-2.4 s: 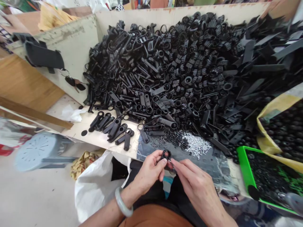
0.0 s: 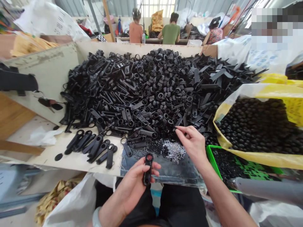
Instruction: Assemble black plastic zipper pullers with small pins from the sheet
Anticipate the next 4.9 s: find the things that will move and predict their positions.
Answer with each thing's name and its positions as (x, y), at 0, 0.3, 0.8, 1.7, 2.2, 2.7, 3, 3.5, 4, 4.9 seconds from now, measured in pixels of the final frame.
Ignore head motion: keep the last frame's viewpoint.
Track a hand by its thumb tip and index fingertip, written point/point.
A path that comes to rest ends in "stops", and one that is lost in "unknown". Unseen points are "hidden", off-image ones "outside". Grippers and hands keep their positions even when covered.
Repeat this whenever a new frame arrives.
black ring-ended zipper puller: (148, 169) (149, 170) (150, 174) (154, 179) (155, 183) (154, 189) (152, 182) (161, 167) (161, 168) (157, 180)
flat black plastic cover strip: (181, 131) (158, 166) (151, 178) hidden hidden hidden hidden hidden hidden hidden
left hand: (151, 166)/(152, 159) (148, 157)/(154, 160) (151, 165)/(155, 165) (158, 177)/(161, 166) (157, 190)/(143, 157) (153, 199)/(148, 159) (150, 192)/(149, 158) (157, 177)/(150, 154) (159, 175)/(161, 160) unknown
right hand: (178, 130)/(175, 129) (166, 168)/(159, 166) (160, 185)/(150, 185) (156, 174)/(158, 176) (156, 183)/(153, 185) (154, 192)/(153, 192) (151, 185)/(151, 184) (162, 169)/(159, 166) (161, 170)/(160, 169) (157, 182)/(156, 182)

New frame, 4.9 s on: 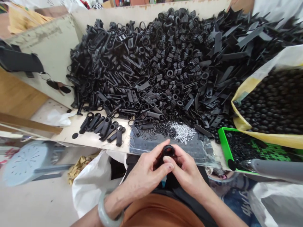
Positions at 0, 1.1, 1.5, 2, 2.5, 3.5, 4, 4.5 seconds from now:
black ring-ended zipper puller: (164, 155) (167, 152) (162, 146) (161, 147) (160, 148) (150, 145) (150, 146) (130, 141)
right hand: (164, 156)/(163, 157) (165, 156)/(161, 149) (161, 147)/(157, 142) (159, 151)/(155, 143) (157, 151)/(155, 141) (165, 141)/(163, 132) (155, 152)/(158, 151) (130, 151)/(135, 150)

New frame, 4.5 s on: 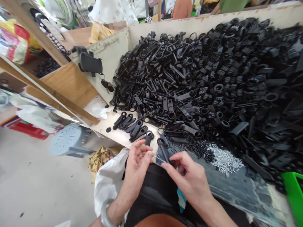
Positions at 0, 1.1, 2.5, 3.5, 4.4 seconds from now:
black ring-ended zipper puller: (164, 151) (195, 160) (219, 174) (202, 183) (202, 185)
black puller piece with thin ring: (163, 137) hidden (204, 164) hidden hidden
left hand: (152, 152)/(146, 142) (147, 143)/(155, 143) (229, 173)/(216, 163) (209, 174)/(214, 177) (215, 191)/(218, 191)
right hand: (163, 163)/(168, 163) (202, 169)/(198, 170) (234, 173)/(224, 173) (220, 180)/(210, 173) (220, 189)/(208, 177)

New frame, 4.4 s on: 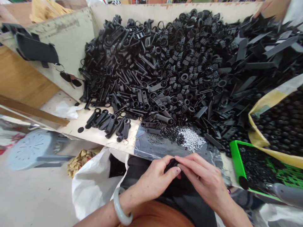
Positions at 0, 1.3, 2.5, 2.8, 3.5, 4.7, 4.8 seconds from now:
black ring-ended zipper puller: (170, 166) (156, 165) (148, 141) (150, 136) (156, 144) (144, 148) (143, 147)
left hand: (180, 168)/(183, 168) (164, 167)/(160, 162) (149, 141)/(151, 142) (150, 137)/(153, 134) (153, 146)/(156, 146) (151, 148)/(149, 153) (150, 146)/(149, 152)
right hand: (184, 165)/(174, 158) (161, 157)/(156, 153) (164, 140)/(159, 136) (172, 139)/(166, 136) (166, 139)/(164, 141) (155, 145)/(154, 149) (156, 146)/(154, 149)

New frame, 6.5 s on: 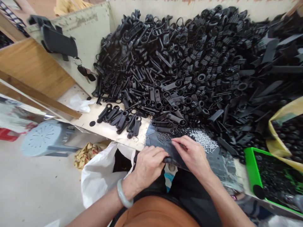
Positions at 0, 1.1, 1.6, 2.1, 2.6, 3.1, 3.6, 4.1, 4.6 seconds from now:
black ring-ended zipper puller: (166, 160) (161, 153) (163, 157) (166, 157) (172, 165) (175, 166) (174, 163) (174, 161) (175, 160)
left hand: (161, 157)/(167, 156) (177, 154)/(173, 158) (178, 162)/(173, 166) (181, 162)/(175, 164) (185, 173)/(183, 169) (184, 185)/(187, 167) (180, 179)/(185, 165) (180, 166)/(181, 166) (177, 167)/(180, 166)
right hand: (174, 142)/(171, 142) (179, 152)/(175, 154) (178, 159)/(174, 161) (181, 164)/(178, 162) (185, 163)/(185, 163) (183, 164)/(180, 162) (181, 163)/(179, 162) (180, 164)/(178, 166) (180, 164)/(179, 167)

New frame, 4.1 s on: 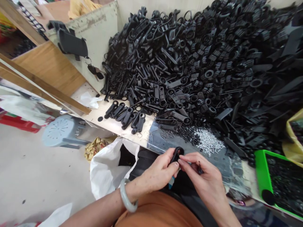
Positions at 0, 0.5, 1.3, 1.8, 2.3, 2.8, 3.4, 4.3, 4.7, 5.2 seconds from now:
black ring-ended zipper puller: (176, 157) (177, 156) (175, 160) (172, 153) (171, 152) (172, 151) (172, 152) (170, 152) (145, 138) (168, 145)
left hand: (181, 163)/(182, 163) (178, 164)/(181, 163) (180, 165)/(182, 165) (179, 156)/(178, 157) (177, 154)/(177, 156) (177, 153)/(177, 155) (177, 153)/(178, 155) (176, 155)/(176, 148) (153, 141)/(151, 136) (174, 139)/(174, 139)
right hand: (181, 161)/(180, 162) (181, 160)/(180, 163) (183, 165)/(179, 162) (186, 166)/(178, 152) (189, 165)/(183, 149) (190, 164)/(179, 156) (189, 163)/(178, 156) (189, 166)/(176, 159) (206, 171)/(197, 160) (203, 124)/(202, 124)

